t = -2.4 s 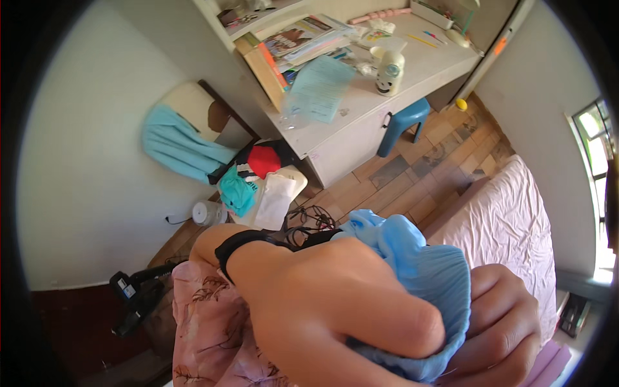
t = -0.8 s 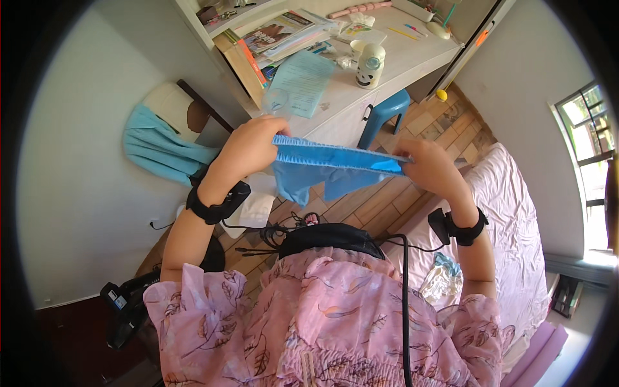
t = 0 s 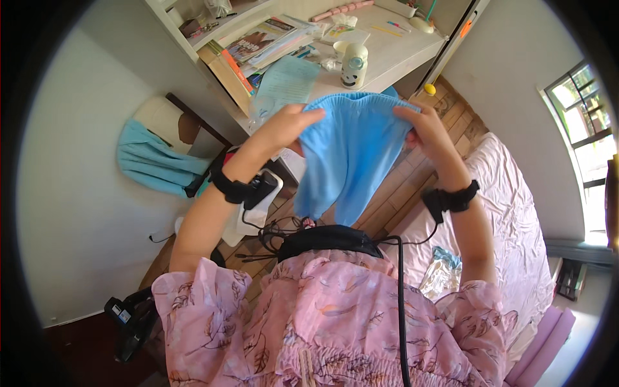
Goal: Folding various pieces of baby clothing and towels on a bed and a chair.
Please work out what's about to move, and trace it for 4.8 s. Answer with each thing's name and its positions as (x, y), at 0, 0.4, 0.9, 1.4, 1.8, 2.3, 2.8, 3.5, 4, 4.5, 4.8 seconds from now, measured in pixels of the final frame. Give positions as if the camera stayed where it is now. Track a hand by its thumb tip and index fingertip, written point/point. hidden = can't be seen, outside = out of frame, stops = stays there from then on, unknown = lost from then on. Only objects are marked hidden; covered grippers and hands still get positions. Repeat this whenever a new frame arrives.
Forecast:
bright blue baby pants: (350, 150) (366, 140) (419, 83) (396, 123) (251, 144) (190, 183) (197, 209) (216, 202) (179, 195) (221, 206) (222, 204)
left hand: (327, 123)/(329, 120) (368, 98)/(373, 114) (340, 116)/(356, 125) (321, 132)/(345, 143) (209, 191)/(212, 179) (172, 212)/(169, 206) (246, 235)/(245, 235) (242, 229)/(238, 227) (188, 223)/(184, 216) (241, 238)/(238, 232) (219, 219)/(215, 218)
right hand: (396, 112)/(395, 116) (392, 114)/(400, 91) (492, 47)/(471, 16) (500, 49)/(469, 2) (313, 41)/(301, 15) (229, 145)/(209, 142) (241, 188)/(233, 185) (260, 207)/(251, 202) (206, 170)/(201, 170) (262, 192)/(260, 190) (234, 177)/(235, 174)

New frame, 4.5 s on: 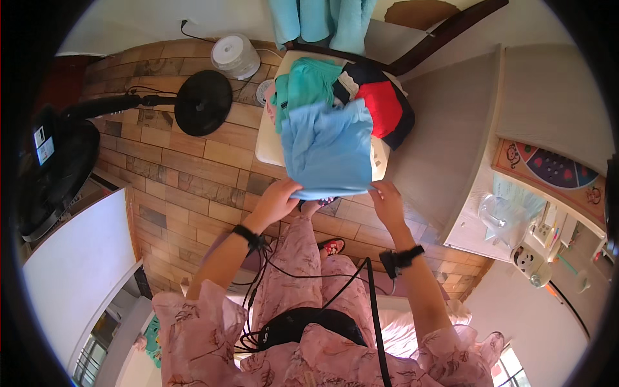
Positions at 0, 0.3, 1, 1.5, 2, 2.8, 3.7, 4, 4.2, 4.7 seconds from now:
bright blue baby pants: (329, 150) (329, 141) (321, 114) (318, 53) (321, 84) (317, 75) hidden hidden hidden hidden
white cartoon shirt with blue sleeves: hidden hidden hidden hidden hidden hidden (346, 299) (350, 299) (361, 308) (357, 306)
left hand: (297, 196)/(301, 187) (295, 132)/(292, 123) (309, 143)/(308, 133) (283, 85)/(294, 66) (292, 113)/(311, 99) (311, 155)/(309, 147) (388, 335)/(390, 328) (370, 347)/(371, 340) (360, 347)/(358, 339) (383, 377)/(387, 371)
right hand: (376, 188)/(375, 183) (373, 126)/(376, 121) (347, 134)/(344, 128) (344, 89)/(343, 72) (331, 174)/(329, 151) (379, 235)/(380, 233) (330, 332)/(326, 332) (343, 327)/(342, 325) (356, 343)/(356, 339) (348, 358)/(350, 356)

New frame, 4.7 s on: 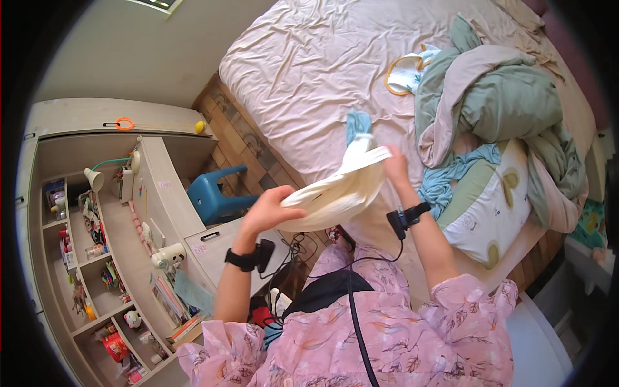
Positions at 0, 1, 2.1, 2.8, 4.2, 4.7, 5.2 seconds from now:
white cartoon shirt with blue sleeves: (340, 191) (316, 119) (294, 171) (298, 166) (293, 91) (341, 159) (341, 152)
left hand: (300, 210)/(295, 203) (257, 128)/(261, 124) (260, 139)/(279, 144) (264, 181)/(273, 182) (229, 138)/(231, 138) (288, 201)/(292, 195) (312, 106)/(308, 87)
right hand: (382, 152)/(381, 144) (395, 124)/(387, 122) (322, 154)/(307, 159) (330, 105)/(324, 128) (408, 144)/(403, 137) (374, 231)/(377, 229) (373, 107)/(378, 101)

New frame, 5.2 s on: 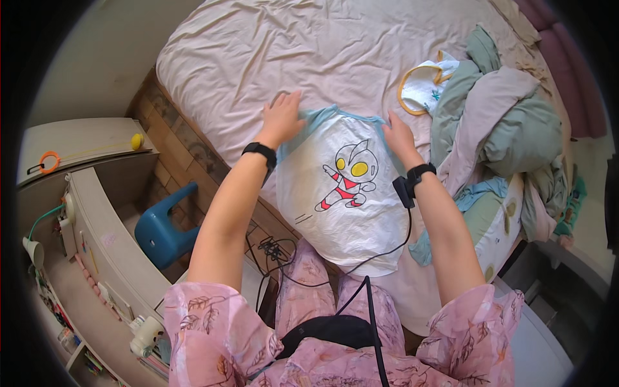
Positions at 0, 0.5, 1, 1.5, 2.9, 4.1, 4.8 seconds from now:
white cartoon shirt with blue sleeves: (343, 186) (349, 224) (313, 216) (333, 355) hidden outside outside
left hand: (304, 122)/(299, 92) (282, 182)/(280, 178) (230, 249)/(228, 250) (197, 356)/(192, 348) unknown
right hand: (383, 126)/(388, 117) (420, 190)/(414, 184) (428, 213)/(424, 207) (497, 300)/(493, 298) unknown

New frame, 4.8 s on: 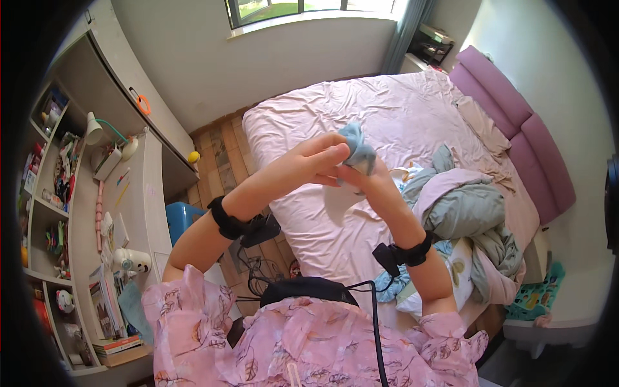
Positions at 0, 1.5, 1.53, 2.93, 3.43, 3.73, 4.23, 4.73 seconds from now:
white cartoon shirt with blue sleeves: (350, 172) (322, 217) (319, 216) (325, 227) (274, 276) (248, 326) (219, 381) outside
left hand: (343, 149)/(348, 144) (298, 249)/(301, 242) (299, 248)/(300, 241) (297, 251)/(294, 246) (261, 296)/(264, 281) (231, 352)/(235, 336) outside outside
right hand: (351, 158)/(342, 148) (329, 239)/(324, 227) (329, 232)/(326, 220) (326, 227)/(330, 220) (259, 296)/(252, 283) (230, 336)/(227, 327) (198, 382)/(197, 377) (276, 307)/(279, 304)

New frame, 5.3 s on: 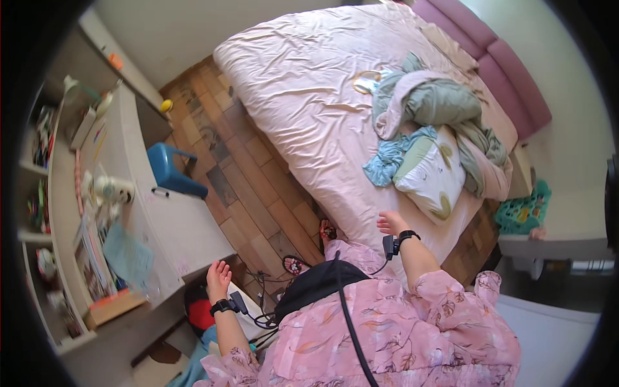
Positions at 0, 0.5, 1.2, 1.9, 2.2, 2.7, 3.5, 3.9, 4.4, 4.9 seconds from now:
gray-teal baby pants: (390, 159) (387, 155) (403, 96) (339, 6) (310, 12) (326, 57) (316, 79) outside (281, 11) outside
left hand: (214, 262)/(218, 261) (225, 227)/(228, 231) (347, 125)/(348, 114) outside outside (328, 46)/(324, 43) (268, 51)/(273, 48) (234, 11)/outside (219, 3)/outside outside
right hand: (381, 211)/(381, 213) (374, 174)/(385, 177) (363, 92)/(362, 92) (408, 5)/(410, 10) outside/(375, 3) (334, 17)/(339, 33) (379, 79)/(373, 77) (384, 28)/(377, 17) outside outside

